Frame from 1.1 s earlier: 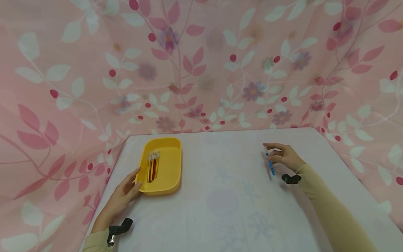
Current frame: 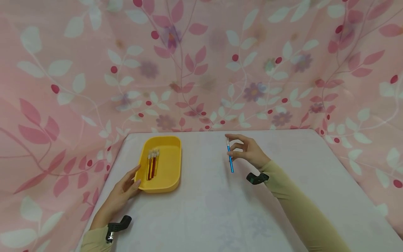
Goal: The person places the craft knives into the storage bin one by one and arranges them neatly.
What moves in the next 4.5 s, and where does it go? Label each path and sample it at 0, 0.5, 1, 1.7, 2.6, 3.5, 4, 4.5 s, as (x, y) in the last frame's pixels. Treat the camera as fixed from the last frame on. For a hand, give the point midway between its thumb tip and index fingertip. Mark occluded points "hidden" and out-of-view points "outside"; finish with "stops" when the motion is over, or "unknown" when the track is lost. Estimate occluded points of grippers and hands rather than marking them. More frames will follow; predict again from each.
blue craft knife: (230, 157) (206, 156) (184, 155) (163, 156) (154, 165) (154, 165) (156, 166) (166, 162)
gold craft knife: (157, 163) (157, 163) (157, 163) (157, 163) hidden hidden (159, 167) (172, 163)
red craft knife: (154, 165) (154, 165) (154, 165) (154, 165) (154, 165) (154, 165) (152, 166) (163, 162)
right hand: (226, 146) (202, 143) (179, 143) (160, 146) (149, 153) (149, 155) (152, 148) (182, 168)

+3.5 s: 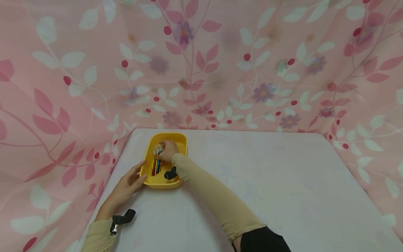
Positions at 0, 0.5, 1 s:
blue craft knife: (159, 162) (162, 162) (173, 159)
gold craft knife: hidden (165, 163) (179, 160)
red craft knife: (157, 162) (158, 162) (170, 159)
right hand: (155, 151) (159, 144) (189, 166)

